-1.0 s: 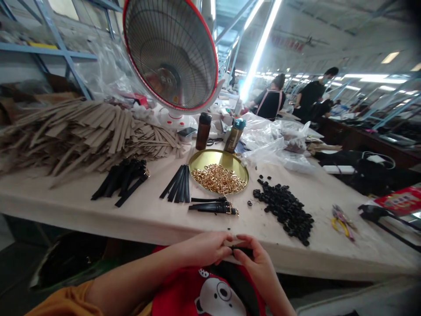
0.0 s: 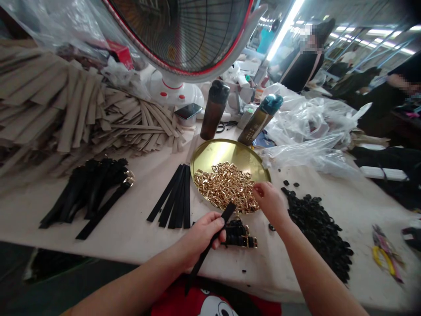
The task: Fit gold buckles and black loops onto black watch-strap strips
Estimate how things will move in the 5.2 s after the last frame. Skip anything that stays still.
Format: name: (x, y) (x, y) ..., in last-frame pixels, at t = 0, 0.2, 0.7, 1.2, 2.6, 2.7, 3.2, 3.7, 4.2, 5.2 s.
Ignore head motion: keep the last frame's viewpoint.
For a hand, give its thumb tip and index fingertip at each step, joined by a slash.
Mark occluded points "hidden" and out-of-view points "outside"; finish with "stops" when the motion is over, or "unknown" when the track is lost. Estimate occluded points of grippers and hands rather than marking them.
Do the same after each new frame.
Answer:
black strap strip: (216, 233) (220, 235) (235, 266) (250, 283) (262, 298) (261, 299) (258, 294) (253, 292) (259, 300) (260, 293)
gold buckle: (255, 190) (254, 213) (255, 271) (258, 297) (252, 300) (252, 302) (249, 300) (245, 296) (249, 305) (250, 294)
left hand: (227, 220)/(225, 225) (240, 219)/(235, 225) (252, 281)/(247, 283) (257, 300)/(250, 296) (260, 313)/(251, 313) (259, 315)/(250, 313) (251, 303)/(246, 312) (238, 292)/(239, 303) (242, 305)/(242, 315) (254, 306)/(247, 314)
right hand: (253, 190)/(251, 191) (254, 216)/(253, 213) (259, 279)/(259, 261) (262, 299)/(259, 281) (260, 301)/(255, 304) (263, 302)/(258, 307) (254, 297)/(253, 302) (251, 296)/(249, 300) (256, 304)/(252, 311) (258, 297)/(257, 303)

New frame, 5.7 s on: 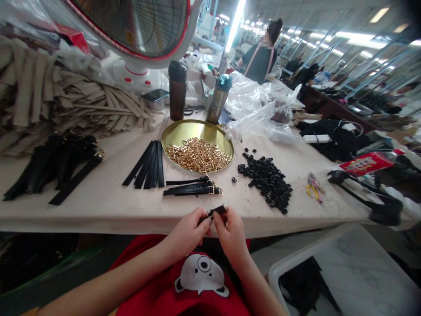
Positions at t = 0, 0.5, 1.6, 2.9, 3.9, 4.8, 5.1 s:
black strap strip: (216, 211) (217, 205) (218, 197) (210, 206) (203, 200) (204, 203) (205, 203)
small black loop: (234, 180) (234, 180) (234, 180) (234, 180) (212, 196) stops
small black loop: hidden hidden (231, 199) (245, 192) stops
left hand: (213, 219)/(209, 226) (214, 212)/(211, 219) (217, 202)/(218, 208) (210, 207)/(208, 216) (204, 202)/(207, 207) (206, 206)/(205, 214) (208, 205)/(209, 212)
right hand: (216, 213)/(217, 219) (216, 209)/(217, 214) (231, 199)/(226, 199) (243, 191)/(245, 185) (214, 197)/(215, 193) (213, 201)/(211, 192) (215, 198)/(216, 191)

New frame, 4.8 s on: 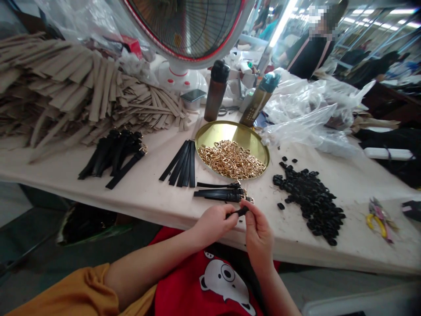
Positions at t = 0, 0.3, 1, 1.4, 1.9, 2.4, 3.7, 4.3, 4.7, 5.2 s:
black strap strip: (237, 212) (238, 213) (248, 224) (236, 226) (239, 227) (237, 237) (236, 241) (235, 221) (238, 199) (223, 197)
gold buckle: hidden hidden hidden (245, 225) (252, 224) hidden hidden hidden (248, 198) (251, 201)
small black loop: (245, 210) (246, 210) (242, 224) (240, 229) (246, 226) (240, 237) (237, 241) (241, 214) (244, 199) hidden
left hand: (239, 216)/(237, 224) (241, 216)/(241, 223) (239, 227)/(239, 214) (238, 226)/(232, 221) (236, 236)/(238, 227) (239, 241)/(235, 239) (237, 242)/(236, 244) (239, 226)/(240, 224) (240, 194)/(240, 194) (193, 158)/(188, 153)
right hand: (247, 213)/(245, 202) (250, 209)/(251, 201) (253, 220)/(245, 221) (243, 228)/(242, 229) (241, 224)/(242, 221) (246, 233)/(245, 232) (240, 238)/(238, 242) (243, 222)/(236, 214) (246, 194)/(242, 189) (249, 204)/(248, 201)

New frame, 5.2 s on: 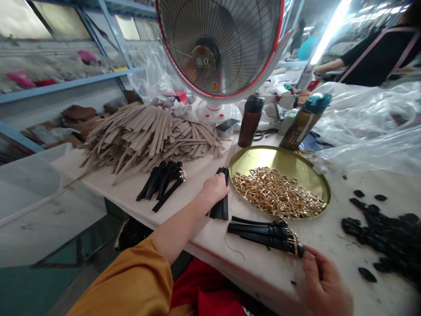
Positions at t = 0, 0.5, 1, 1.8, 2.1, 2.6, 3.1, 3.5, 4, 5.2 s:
black strap strip: (220, 186) (226, 182) (292, 289) (301, 288) (281, 305) (302, 303) (296, 301) (296, 294) (292, 260) (287, 265)
small black loop: (367, 275) (367, 275) (364, 273) (331, 286) (323, 293) (320, 305) (310, 306) (299, 295) hidden hidden
left hand: (228, 186)/(223, 181) (230, 190)/(227, 187) (300, 304)/(306, 302) (309, 293)/(314, 307) (305, 300)/outside (298, 307)/(289, 315) (294, 307)/(287, 315) (299, 304)/(293, 311) (290, 262)/(292, 253) (292, 285)/(280, 284)
right hand: (305, 257)/(302, 250) (324, 263)/(318, 253) (364, 270)/(364, 271) (336, 285)/(332, 279) (328, 289)/(323, 287) (324, 310)/(319, 298) (315, 303)/(309, 298) (300, 298)/(297, 289) (301, 260)/(293, 256) (293, 285)/(293, 285)

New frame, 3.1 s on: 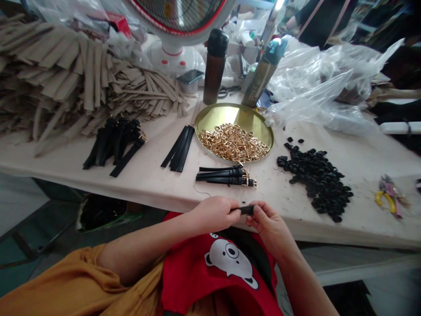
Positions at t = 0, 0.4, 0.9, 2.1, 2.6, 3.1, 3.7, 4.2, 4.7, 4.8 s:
black strap strip: (243, 210) (244, 206) (242, 186) (239, 188) (233, 189) (230, 185) (239, 202) (244, 200) (244, 200) (243, 207)
gold buckle: hidden hidden hidden (244, 194) (238, 194) (240, 192) (249, 199) (236, 201) (236, 205) (236, 207)
left hand: (242, 213)/(237, 220) (245, 210)/(241, 217) (241, 186)/(243, 182) (241, 198)/(233, 202) (239, 196)/(233, 204) (237, 193)/(233, 196) (236, 205)/(236, 213) (239, 207)/(238, 212) stops
right hand: (254, 207)/(251, 206) (246, 207)/(245, 204) (248, 184)/(243, 185) (242, 197)/(242, 199) (242, 198)/(237, 192) (239, 195)/(233, 189) (250, 196)/(245, 188) (240, 208)/(239, 206) (244, 204)/(243, 210) (242, 210)/(242, 213)

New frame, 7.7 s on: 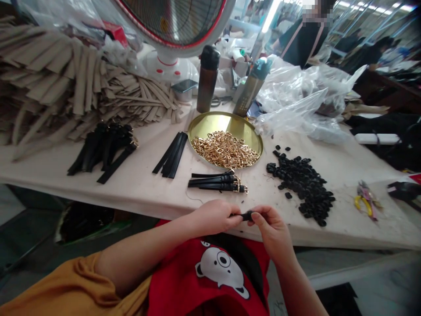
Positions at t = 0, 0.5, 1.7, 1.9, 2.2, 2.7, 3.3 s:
black strap strip: (242, 216) (246, 210) (240, 228) (239, 227) (239, 228) stops
gold buckle: hidden (239, 210) (255, 229) (256, 226) (253, 231) (254, 230) (258, 233)
small black loop: (249, 216) (242, 210) (248, 228) (249, 226) (247, 227) (248, 228) (252, 230)
left hand: (242, 219)/(238, 227) (237, 211)/(242, 203) (238, 237)/(236, 226) (234, 234)/(234, 231) (236, 231)/(235, 228) (236, 229)/(238, 230) (240, 236)/(232, 245)
right hand: (252, 213)/(252, 212) (245, 208)/(242, 208) (239, 226)/(240, 223) (242, 222)/(241, 224) (240, 226)/(241, 228) (241, 227)/(241, 230) (246, 227)/(243, 229)

